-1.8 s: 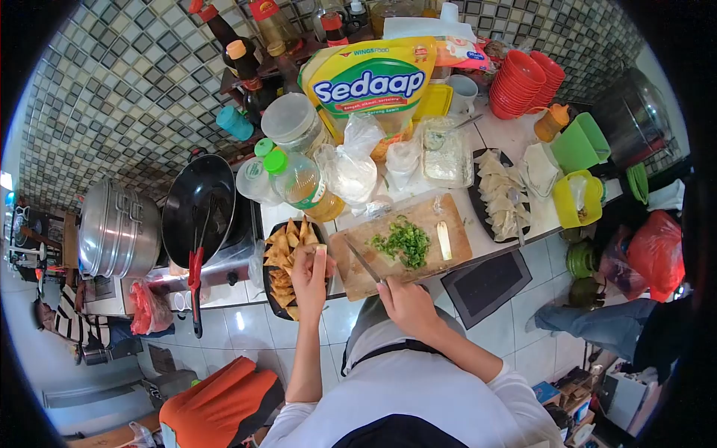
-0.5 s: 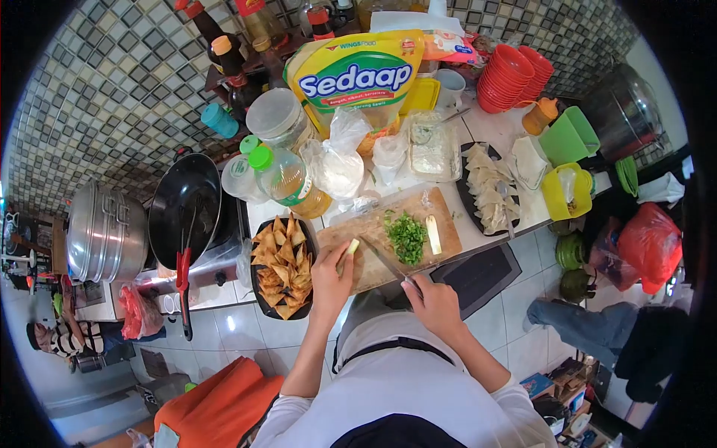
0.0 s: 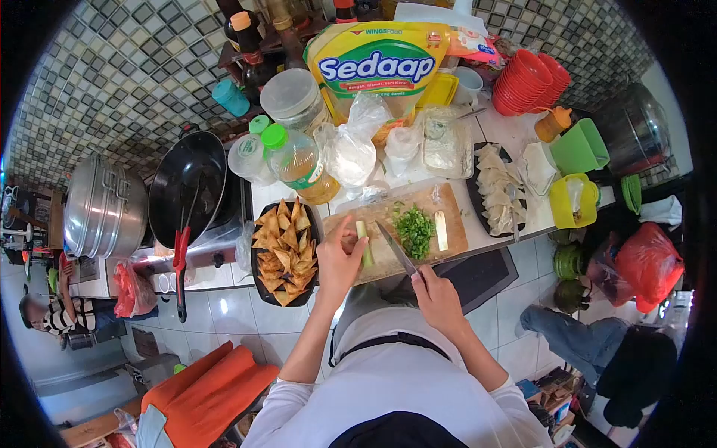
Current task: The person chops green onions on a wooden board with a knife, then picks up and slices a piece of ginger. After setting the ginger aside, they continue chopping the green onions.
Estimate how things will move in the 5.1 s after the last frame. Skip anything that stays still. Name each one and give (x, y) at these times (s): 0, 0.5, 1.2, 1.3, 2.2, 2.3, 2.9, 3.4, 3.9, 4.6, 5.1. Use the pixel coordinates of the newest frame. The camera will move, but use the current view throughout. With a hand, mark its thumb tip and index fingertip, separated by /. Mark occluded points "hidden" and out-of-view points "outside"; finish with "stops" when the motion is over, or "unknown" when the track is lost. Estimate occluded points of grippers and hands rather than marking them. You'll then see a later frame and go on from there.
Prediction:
kitchen knife: (401, 255) (390, 252) (380, 261) (379, 260) (379, 257) (379, 256) (386, 265) (387, 262) (399, 276) (411, 275) (411, 268)
pale green onion stalk: (364, 243) (364, 249) (369, 247) (369, 247) (368, 247) (366, 247) (378, 259) (380, 261) (381, 259) (371, 244) (364, 238)
left hand: (364, 238)/(352, 218) (363, 270)/(351, 225) (374, 269)/(352, 233) (374, 269)/(352, 233) (372, 269)/(352, 236) (369, 265)/(349, 234) (369, 257)/(370, 254) (368, 256)/(369, 258) (367, 253)/(368, 256) (361, 258)/(362, 237) (350, 245)/(350, 237)
right hand: (415, 277)/(419, 278) (403, 275)/(410, 274) (390, 284)/(399, 272) (389, 285)/(399, 271) (383, 278)/(396, 271) (384, 278)/(396, 269) (388, 278)/(399, 270) (386, 276)/(397, 263) (400, 284)/(413, 277) (423, 296)/(436, 294) (420, 287)/(434, 290)

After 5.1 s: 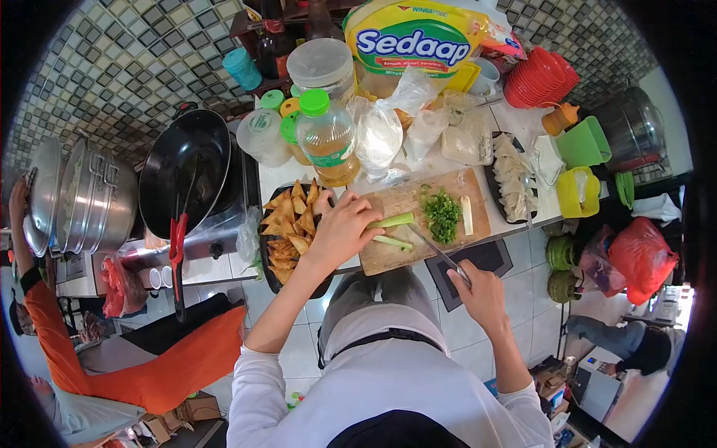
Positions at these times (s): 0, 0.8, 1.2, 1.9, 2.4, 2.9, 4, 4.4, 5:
kitchen knife: (440, 253) (439, 253) (433, 250) (430, 256) (428, 253) (432, 243) (426, 252) (433, 248) (428, 252)
pale green onion stalk: (391, 222) (371, 209) stops
left hand: (379, 229)/(378, 221) (393, 250)/(395, 234) (404, 242)/(406, 234) (410, 237)/(410, 231) (410, 238)/(409, 232) (408, 232)/(405, 228) (403, 232)/(403, 229) (415, 232)/(412, 229) (412, 234)/(409, 230)
right hand: (451, 272)/(464, 276) (452, 275)/(456, 280) (446, 277)/(449, 281) (439, 285)/(446, 287) (430, 274)/(440, 277) (441, 270)/(448, 279) (435, 277)/(445, 280) (443, 272)/(449, 279) (433, 276)/(443, 282)

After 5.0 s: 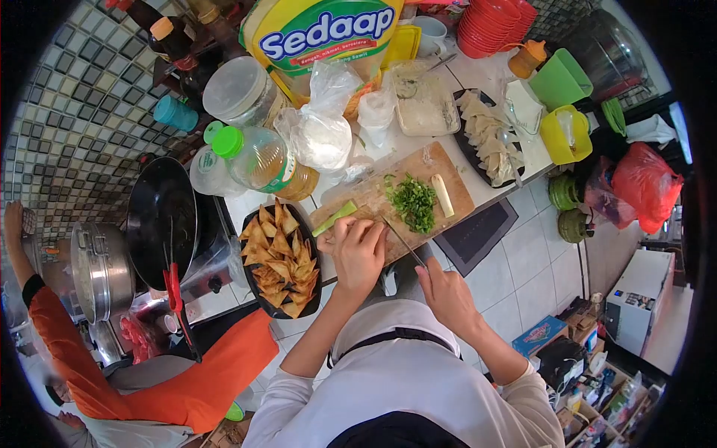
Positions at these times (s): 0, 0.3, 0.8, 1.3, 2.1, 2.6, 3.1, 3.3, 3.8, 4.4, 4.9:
kitchen knife: (408, 246) (401, 239) (409, 232) (405, 244) (407, 241) (407, 243) (406, 236) (405, 237) (411, 242) (402, 236) (406, 232)
right hand: (418, 271)/(431, 273) (412, 263)/(424, 261) (426, 257)/(436, 263) (412, 267)/(426, 268) (420, 266)/(432, 266) (418, 267)/(432, 265) (421, 263)/(433, 265) (417, 262)/(429, 264) (424, 266)/(436, 267) (410, 257)/(422, 258) (419, 258)/(433, 260)

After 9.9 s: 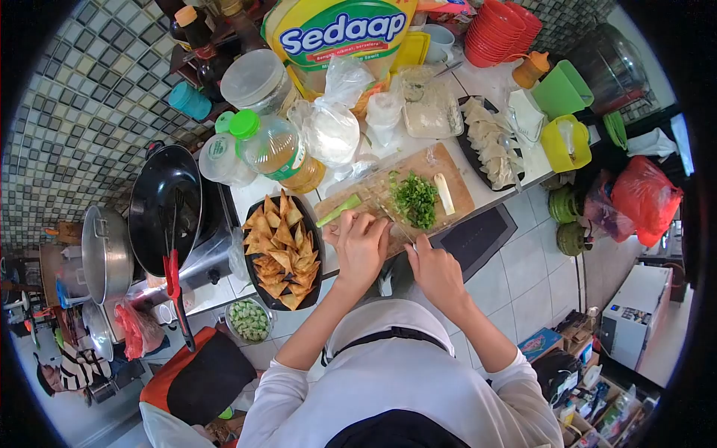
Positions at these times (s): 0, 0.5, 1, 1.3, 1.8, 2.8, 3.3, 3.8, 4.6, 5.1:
kitchen knife: (400, 227) (401, 228) (400, 229) (405, 231) (400, 244) (400, 236) (396, 236) (400, 233) (401, 229) (395, 234)
right hand: (407, 250)/(422, 250) (413, 251)/(426, 252) (405, 249)/(420, 247) (414, 257)/(427, 261) (405, 259)/(421, 262) (407, 259)/(421, 265) (401, 257)/(419, 260) (407, 257)/(421, 261) (406, 254)/(422, 258) (398, 252)/(415, 256)

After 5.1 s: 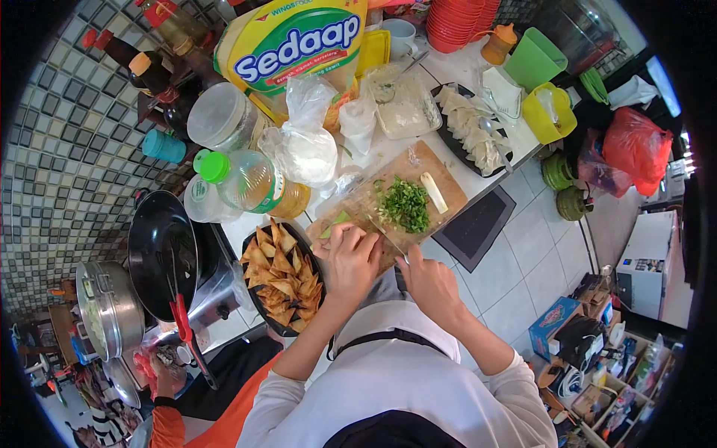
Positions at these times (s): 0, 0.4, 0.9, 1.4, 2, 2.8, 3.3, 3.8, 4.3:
right hand: (397, 261)/(414, 262) (409, 267)/(426, 268) (405, 267)/(420, 265) (404, 267)/(420, 264) (404, 268)/(420, 267) (407, 266)/(423, 265) (397, 265)/(415, 262) (412, 267)/(427, 266) (401, 270)/(418, 266)

